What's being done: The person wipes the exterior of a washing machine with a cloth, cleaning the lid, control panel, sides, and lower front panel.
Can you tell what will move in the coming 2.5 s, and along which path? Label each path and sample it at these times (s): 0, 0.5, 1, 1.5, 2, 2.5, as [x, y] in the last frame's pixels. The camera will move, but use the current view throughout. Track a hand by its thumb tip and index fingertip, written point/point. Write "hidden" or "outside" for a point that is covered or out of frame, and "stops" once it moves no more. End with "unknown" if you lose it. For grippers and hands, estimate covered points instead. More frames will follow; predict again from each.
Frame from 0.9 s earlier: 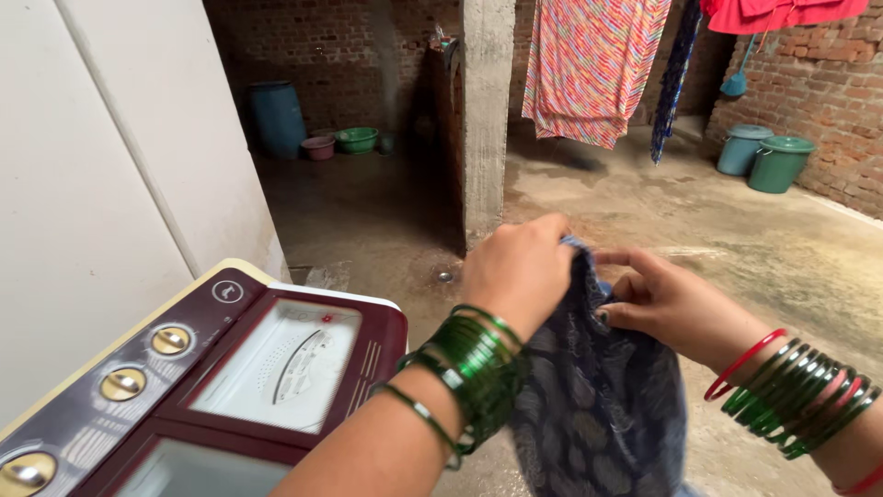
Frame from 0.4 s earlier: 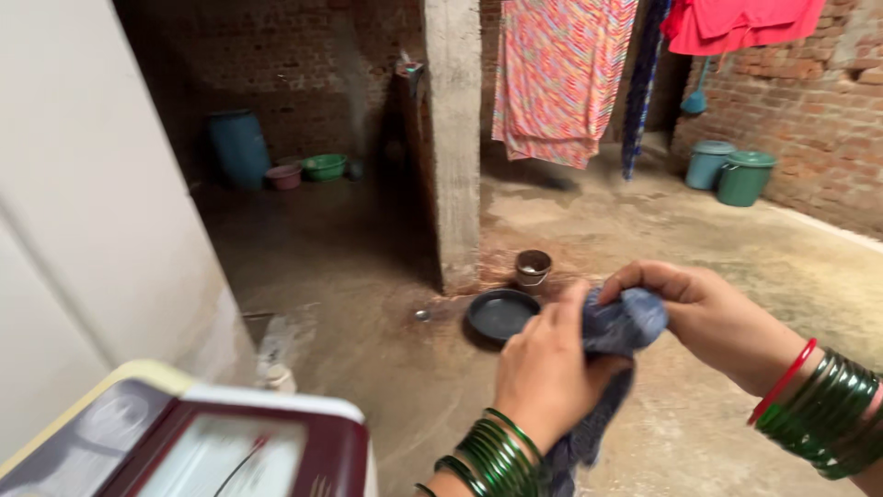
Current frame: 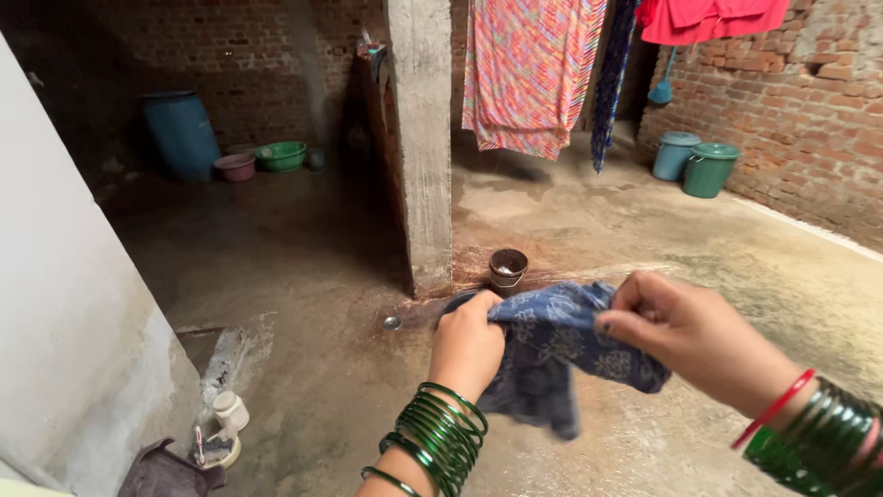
blue patterned cloth: [559, 345] [562, 288] [516, 231] [488, 212] [476, 181] [442, 226]
left hand: [499, 318]/[505, 306] [564, 297]/[551, 258] [478, 258]/[473, 261] [496, 202]/[488, 203] [454, 189]/[447, 186] [432, 212]/[422, 211]
right hand: [610, 321]/[612, 319] [580, 282]/[569, 252] [543, 227]/[533, 210] [494, 242]/[488, 223] [487, 179]/[483, 182] [445, 212]/[440, 210]

